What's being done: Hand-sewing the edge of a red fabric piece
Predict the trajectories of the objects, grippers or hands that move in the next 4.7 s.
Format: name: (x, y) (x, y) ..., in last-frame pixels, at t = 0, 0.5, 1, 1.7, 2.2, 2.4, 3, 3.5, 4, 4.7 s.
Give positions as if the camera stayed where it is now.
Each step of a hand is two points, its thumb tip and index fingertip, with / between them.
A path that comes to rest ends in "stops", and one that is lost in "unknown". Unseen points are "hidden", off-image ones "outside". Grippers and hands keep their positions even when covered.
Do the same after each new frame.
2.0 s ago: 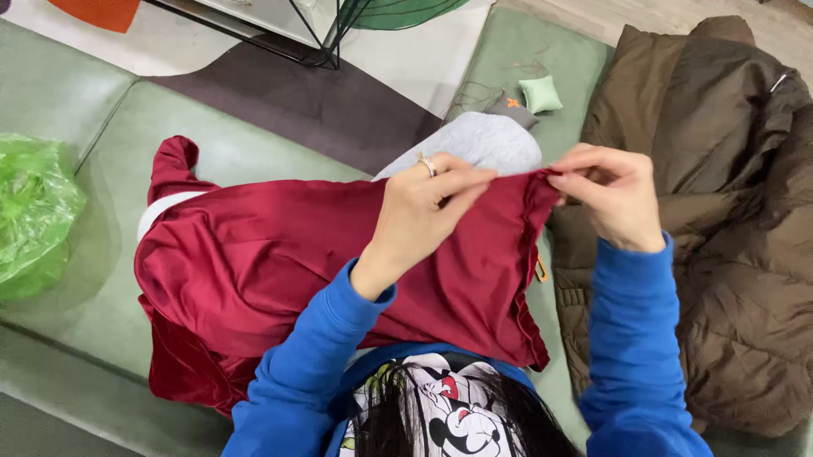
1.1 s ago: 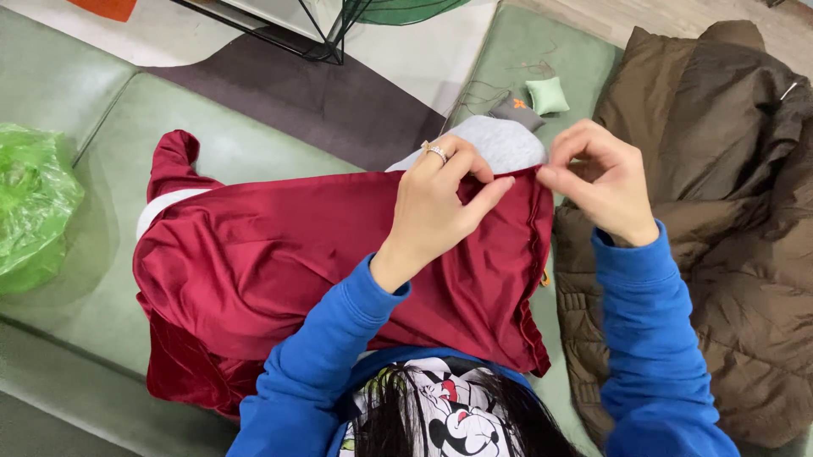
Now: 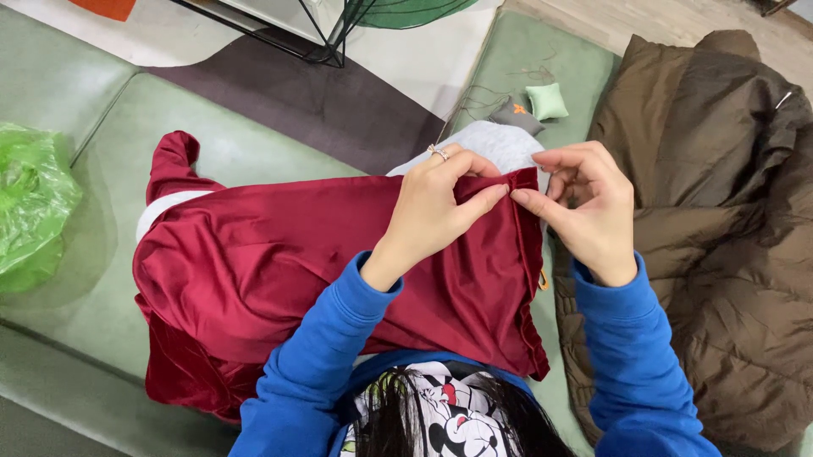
left hand: (501, 189)/(494, 177) (509, 183)/(504, 177) (516, 187)/(515, 178) (518, 197)/(513, 187) (506, 192)/(509, 190) (515, 192)/(519, 175) (516, 199)/(514, 196) (507, 188)/(502, 182) (480, 188)/(488, 187) (497, 184)/(493, 182)
right hand: (517, 189)/(540, 155) (548, 175)/(550, 159) (515, 196)/(546, 153) (520, 224)/(538, 177) (533, 193)/(536, 184) (542, 191)/(537, 192) (544, 187)/(538, 192) (523, 193)/(533, 176) (535, 193)/(533, 197) (518, 189)/(531, 183)

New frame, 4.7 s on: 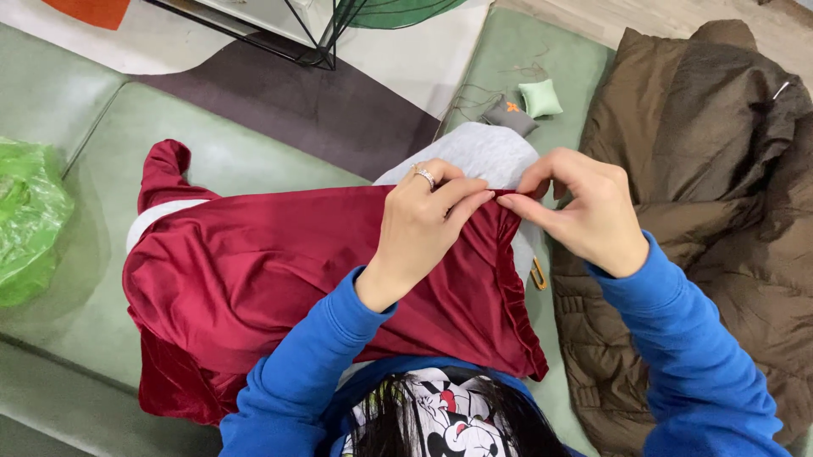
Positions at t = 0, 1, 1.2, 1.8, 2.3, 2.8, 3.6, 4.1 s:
red satin fabric: (318, 267) (318, 265) (320, 266) (328, 267) (341, 262) (362, 236) (342, 233) (338, 236)
left hand: (484, 189)/(480, 187) (487, 208)/(503, 203) (490, 207)/(508, 199) (487, 206)/(518, 194) (477, 205)/(515, 204) (489, 199)/(515, 198) (485, 195)/(517, 190) (483, 192)/(520, 185)
right hand: (506, 192)/(519, 186) (541, 211)/(526, 204) (541, 210)/(529, 201) (570, 203)/(549, 194) (568, 194)/(573, 188) (519, 93)/(519, 88) (519, 99)/(522, 101) (572, 70)/(577, 55)

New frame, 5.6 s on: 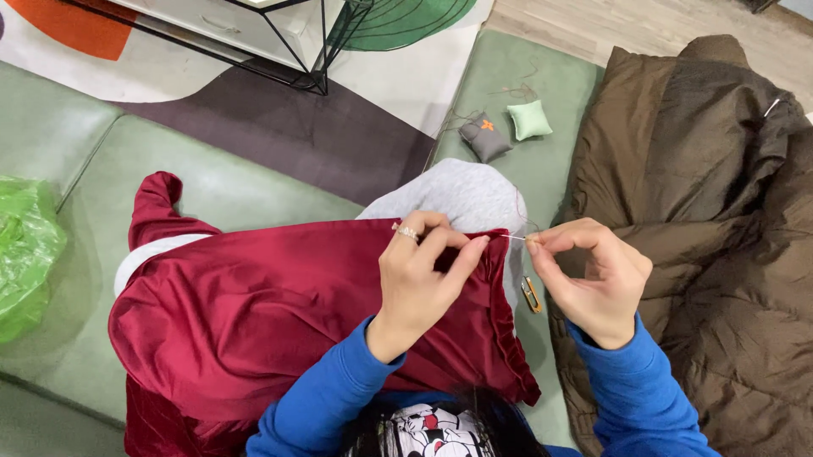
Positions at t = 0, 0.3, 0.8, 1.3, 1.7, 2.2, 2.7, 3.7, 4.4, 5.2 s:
sewing needle with thread: (516, 237) (515, 238) (523, 244) (524, 263) (523, 269) (522, 277) (528, 233) (533, 229) (520, 235) (503, 206)
left hand: (481, 241)/(464, 246) (486, 239)/(451, 233) (502, 255)/(489, 253) (503, 271)/(497, 268) (484, 278)/(482, 272) (473, 284)/(480, 278) (438, 238)/(461, 225) (474, 236)/(484, 232) (480, 229)/(479, 236) (481, 230)/(486, 224)
right hand: (531, 238)/(550, 251) (532, 235)/(536, 250) (544, 242)/(531, 249) (539, 258)/(534, 259) (524, 272)/(549, 285) (521, 278)/(547, 283) (533, 232)/(549, 239) (539, 229)/(559, 236) (526, 237)/(524, 233) (508, 230)/(501, 216)

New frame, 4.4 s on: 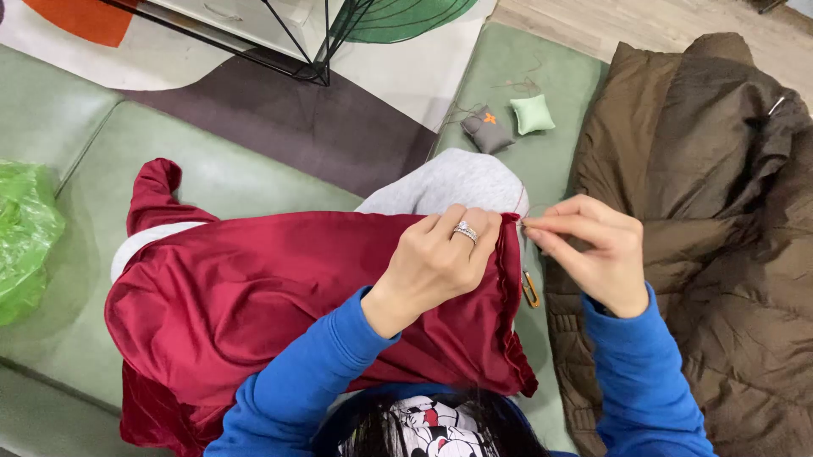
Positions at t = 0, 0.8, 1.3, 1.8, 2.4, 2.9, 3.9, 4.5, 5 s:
sewing needle with thread: (522, 225) (507, 195) (517, 208) (517, 204) (502, 199) (509, 194) stops
left hand: (483, 217)/(481, 224) (483, 218)/(489, 212) (480, 228)/(482, 225) (480, 233)/(488, 229) (481, 211)/(485, 205) (492, 230)/(489, 219) (498, 232)/(483, 226) (492, 228)/(489, 220) (504, 225)/(498, 217)
right hand: (528, 228)/(527, 223) (510, 218)/(504, 205) (514, 223)/(512, 225) (530, 227)/(514, 217) (506, 221)/(503, 204) (505, 217)/(509, 213) (516, 208)/(523, 231) (519, 200)/(511, 205) (509, 219)/(514, 211)

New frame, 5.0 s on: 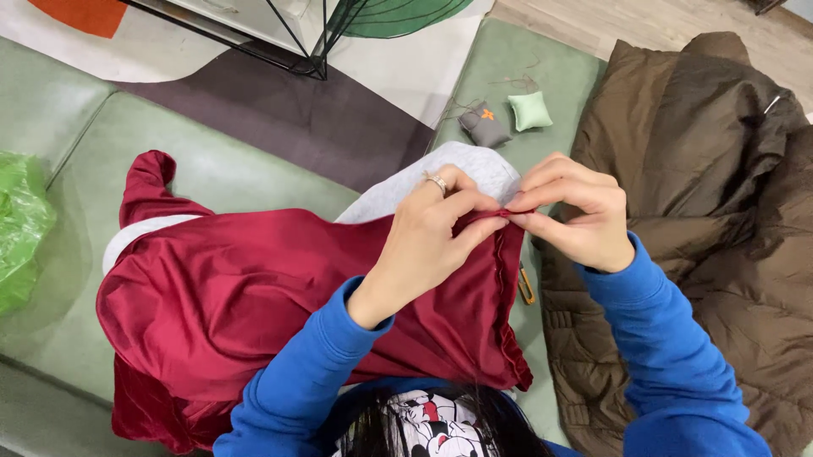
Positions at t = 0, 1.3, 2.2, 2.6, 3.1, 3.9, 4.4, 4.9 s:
red satin fabric: (302, 289) (307, 288) (307, 285) (307, 285) (310, 283) (313, 283) stops
left hand: (500, 218)/(494, 210) (496, 224)/(496, 223) (475, 218)/(473, 211) (481, 200)/(477, 202) (487, 200)/(486, 202) (483, 226)/(481, 217) (491, 208)/(484, 218) (489, 220)/(480, 222)
right hand: (505, 213)/(511, 205) (517, 215)/(515, 209) (511, 201)/(510, 199) (507, 210)/(509, 198) (504, 201)/(508, 199) (521, 213)/(514, 215) (526, 210)/(519, 203) (519, 217)/(514, 218)

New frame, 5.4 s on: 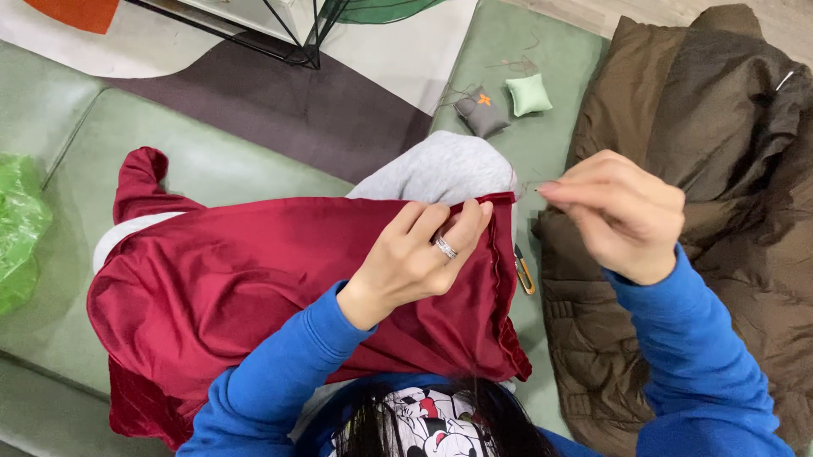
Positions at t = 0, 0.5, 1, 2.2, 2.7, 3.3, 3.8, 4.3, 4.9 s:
red satin fabric: (299, 282) (297, 281) (299, 281) (293, 287) (291, 286) (295, 284) (295, 283) (291, 302) (280, 320)
sewing needle with thread: (536, 189) (510, 198) (505, 203) (501, 200) (499, 200) (502, 202) (499, 200) (499, 210) (519, 224)
left hand: (476, 222)/(486, 205) (473, 218)/(483, 204) (474, 219)/(482, 206) (426, 214)/(447, 206) (438, 212)/(454, 205) (458, 217)/(462, 213) (473, 199)/(447, 192) (475, 211)/(461, 229) (482, 230)/(473, 233)
right hand: (560, 187)/(547, 192) (552, 186)/(525, 190) (555, 196)/(514, 196) (546, 198)/(519, 201) (542, 197)/(519, 199) (540, 201)/(518, 205) (540, 200)/(518, 203) (533, 217)/(507, 209) (533, 225)/(533, 218)

